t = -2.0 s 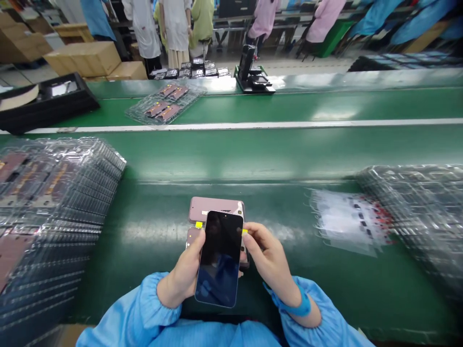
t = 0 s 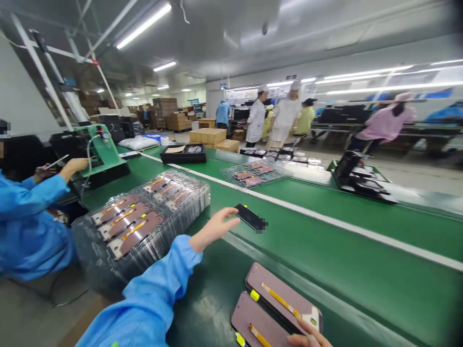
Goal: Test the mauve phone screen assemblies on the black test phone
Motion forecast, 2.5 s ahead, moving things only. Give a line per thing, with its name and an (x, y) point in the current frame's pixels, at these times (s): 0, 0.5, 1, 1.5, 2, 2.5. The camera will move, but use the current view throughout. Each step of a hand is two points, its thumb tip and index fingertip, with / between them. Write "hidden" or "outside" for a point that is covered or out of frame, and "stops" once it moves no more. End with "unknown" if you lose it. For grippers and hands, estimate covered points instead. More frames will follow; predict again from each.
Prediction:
phone screen assembly with black glass and yellow tab: (251, 217) (242, 203) stops
mauve phone screen assembly with orange flex cable: (135, 234) (139, 233) (201, 240) (292, 330) outside outside
left hand: (241, 220)/(240, 212) (139, 223)/(134, 225) (197, 246)/(196, 240) (293, 320)/(304, 325) (304, 326)/(306, 330) outside

